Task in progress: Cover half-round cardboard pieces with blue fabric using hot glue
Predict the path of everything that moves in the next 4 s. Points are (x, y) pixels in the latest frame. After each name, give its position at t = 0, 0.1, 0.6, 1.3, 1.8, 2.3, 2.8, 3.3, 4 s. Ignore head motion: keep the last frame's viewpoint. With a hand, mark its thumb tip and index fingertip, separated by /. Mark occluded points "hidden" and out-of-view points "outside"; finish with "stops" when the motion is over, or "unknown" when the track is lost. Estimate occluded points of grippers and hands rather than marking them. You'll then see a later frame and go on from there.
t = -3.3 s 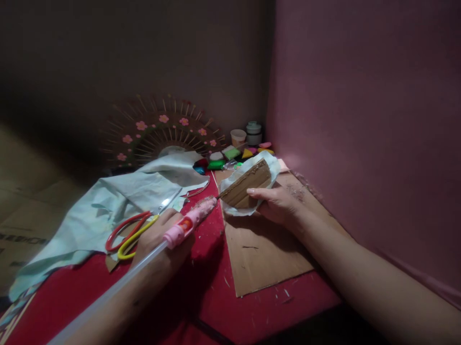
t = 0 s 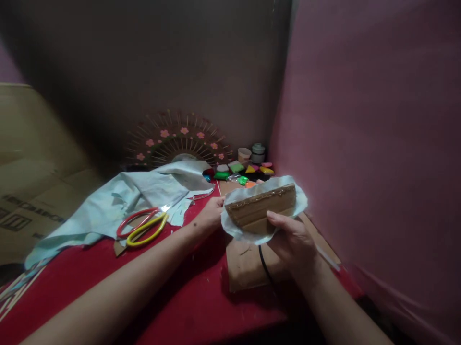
half-round cardboard piece with light blue fabric: (262, 209) (251, 214) (246, 217) (251, 218) (255, 220) (258, 221) (248, 229) (243, 242) (243, 241)
right hand: (267, 212)/(260, 186) (260, 217)/(251, 189) (255, 221)/(244, 192) (256, 222)/(246, 193) (255, 224)/(246, 192) (255, 224)/(247, 193) (252, 231)/(239, 202) (251, 247)/(232, 231) (249, 245)/(238, 229)

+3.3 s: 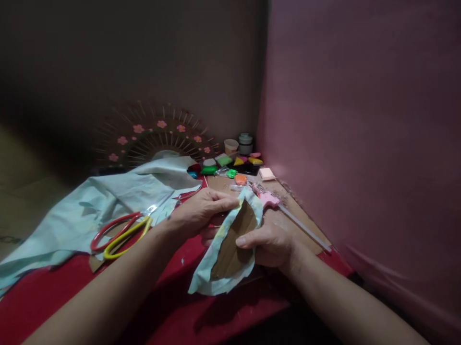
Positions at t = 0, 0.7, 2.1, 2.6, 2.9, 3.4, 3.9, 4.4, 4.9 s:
half-round cardboard piece with light blue fabric: (232, 241) (232, 240) (239, 222) (241, 220) (241, 220) (236, 230) (220, 249) (219, 213) (221, 230)
left hand: (242, 201)/(228, 218) (237, 198)/(244, 206) (224, 212)/(227, 215) (220, 234)/(227, 236) (214, 228)/(216, 241) (210, 218)/(208, 217) (233, 229)/(232, 232) (212, 203)/(218, 197) (210, 213)/(210, 214)
right hand: (241, 246)/(220, 231) (238, 243)/(226, 227) (242, 226)/(227, 203) (245, 221)/(232, 197) (245, 221)/(232, 195) (238, 235)/(223, 210) (223, 259)/(208, 241) (216, 238)/(215, 232) (219, 245)/(213, 231)

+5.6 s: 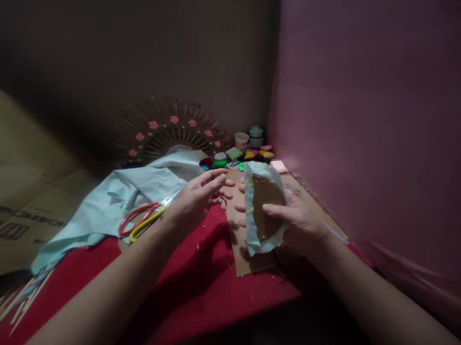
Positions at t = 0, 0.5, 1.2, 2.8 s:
half-round cardboard piece with light blue fabric: (264, 207) (332, 205) (328, 210) (259, 205)
pink hot glue gun: (282, 192) (280, 191) hidden (201, 200)
left hand: (231, 182)/(233, 177) (283, 200)/(276, 187) unknown
right hand: (262, 208)/(252, 186) (327, 200)/(316, 173) (325, 208)/(308, 185) (259, 204)/(243, 184)

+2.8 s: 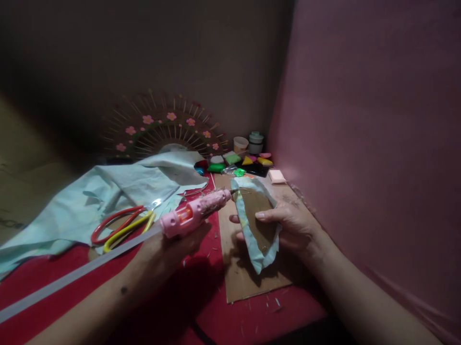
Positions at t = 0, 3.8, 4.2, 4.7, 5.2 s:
half-round cardboard piece with light blue fabric: (257, 221) (270, 219) (252, 232) (251, 235) (254, 238)
pink hot glue gun: (193, 214) hidden (284, 206) stops
left hand: (216, 222)/(219, 197) (259, 187)/(260, 200) (231, 191)/(232, 204) (233, 198)/(228, 202) (234, 200)/(238, 207)
right hand: (258, 221)/(241, 195) (268, 215)/(259, 187) (253, 230)/(237, 214) (248, 233)/(235, 209) (252, 232)/(241, 210)

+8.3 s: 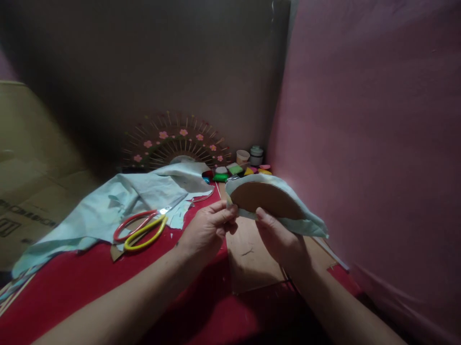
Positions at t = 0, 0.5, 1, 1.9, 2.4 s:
half-round cardboard piece with light blue fabric: (271, 202) (250, 185) (241, 155) (263, 184) (273, 180)
left hand: (241, 206)/(240, 206) (222, 185)/(219, 187) (205, 169)/(200, 169) (238, 197)/(236, 199) (234, 210)/(221, 177)

